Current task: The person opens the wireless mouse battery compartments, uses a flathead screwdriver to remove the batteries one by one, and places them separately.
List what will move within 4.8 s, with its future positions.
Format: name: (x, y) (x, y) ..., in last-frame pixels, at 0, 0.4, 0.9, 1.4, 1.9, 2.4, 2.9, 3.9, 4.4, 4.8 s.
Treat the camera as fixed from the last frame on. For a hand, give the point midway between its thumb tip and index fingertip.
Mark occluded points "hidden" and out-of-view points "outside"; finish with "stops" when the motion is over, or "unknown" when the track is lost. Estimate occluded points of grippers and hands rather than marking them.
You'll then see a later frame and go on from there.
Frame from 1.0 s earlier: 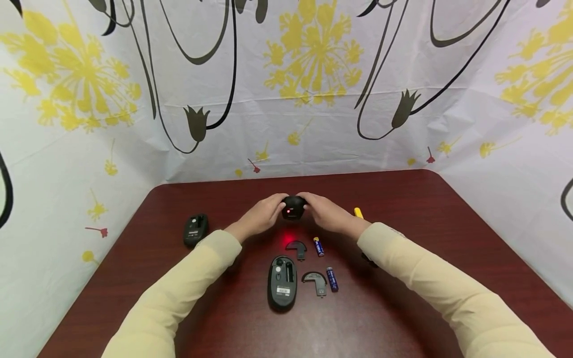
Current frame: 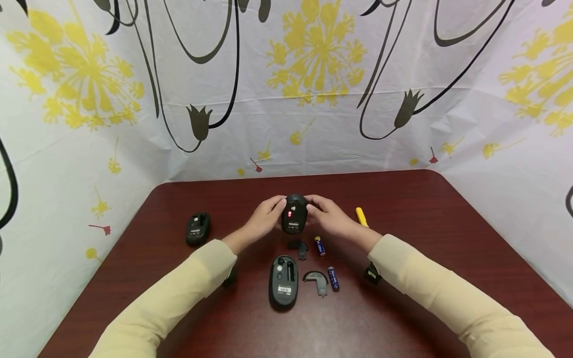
black wireless mouse: (295, 214) (294, 220) (295, 228) (295, 236) (294, 239) (293, 240) stops
black curved battery cover: (296, 199) (296, 203) (297, 211) (296, 219) (296, 222) (295, 224) (297, 224) (296, 223) (295, 222) (295, 219)
left hand: (294, 200) (293, 207) (296, 217) (297, 225) (297, 230) (296, 232) stops
right hand: (308, 203) (309, 206) (309, 214) (308, 222) (308, 225) (305, 222) (298, 224) stops

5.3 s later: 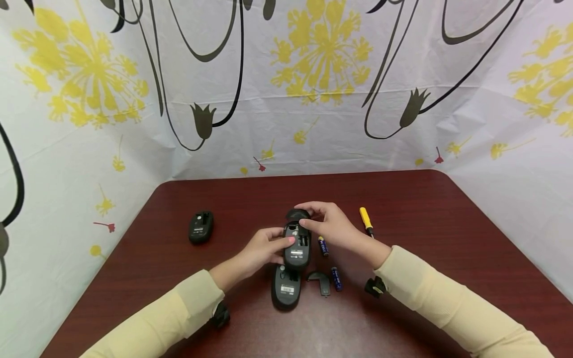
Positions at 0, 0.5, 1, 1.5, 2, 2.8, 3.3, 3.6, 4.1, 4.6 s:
black curved battery cover: (300, 214) (307, 200) (311, 193) (305, 198) (304, 202) (301, 213) (300, 215) stops
right hand: (303, 214) (312, 199) (319, 193) (314, 198) (313, 202) (308, 213) stops

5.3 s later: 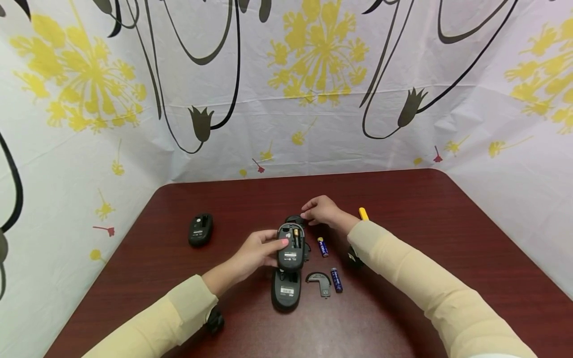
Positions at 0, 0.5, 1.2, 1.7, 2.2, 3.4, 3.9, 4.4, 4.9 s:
yellow-handled flathead screwdriver: (364, 215) (364, 215) (364, 215) (364, 215) (364, 215) (368, 231) (369, 231) (366, 218) (365, 209)
right hand: (307, 213) (316, 205) (351, 195) (370, 201) (370, 208) (366, 214) (366, 213) (362, 201) (359, 190)

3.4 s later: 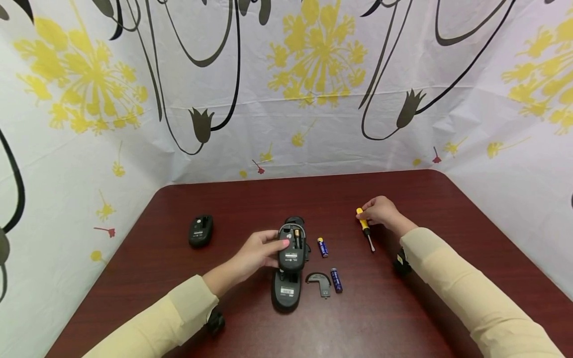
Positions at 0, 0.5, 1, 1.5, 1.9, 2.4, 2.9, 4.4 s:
yellow-handled flathead screwdriver: (365, 228) (366, 227) (361, 217) (356, 208) (346, 203) (331, 196) (317, 198) (295, 213)
right hand: (365, 215) (365, 213) (362, 202) (358, 191) (350, 184) (340, 175) (328, 179) (295, 215)

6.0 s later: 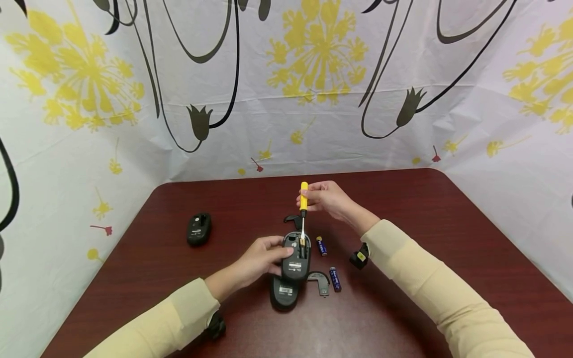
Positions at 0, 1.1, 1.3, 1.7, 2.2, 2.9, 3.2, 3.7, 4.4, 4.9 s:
right hand: (305, 192) (307, 196) (312, 187) (314, 183) (302, 197) (305, 185) (306, 185) (308, 192) (312, 184) (305, 193)

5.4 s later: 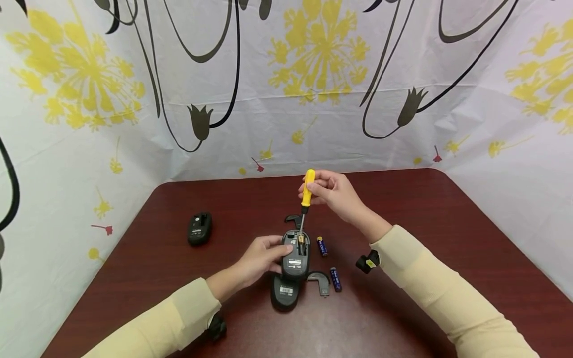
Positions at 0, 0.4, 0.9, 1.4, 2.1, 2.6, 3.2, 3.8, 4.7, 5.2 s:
yellow-handled flathead screwdriver: (306, 205) (308, 205) (308, 210) (308, 214) (310, 210) (309, 215) (308, 220) (308, 221) (308, 215) (319, 196)
right hand: (310, 183) (311, 186) (312, 193) (312, 199) (314, 194) (313, 201) (313, 206) (311, 208) (312, 201) (326, 179)

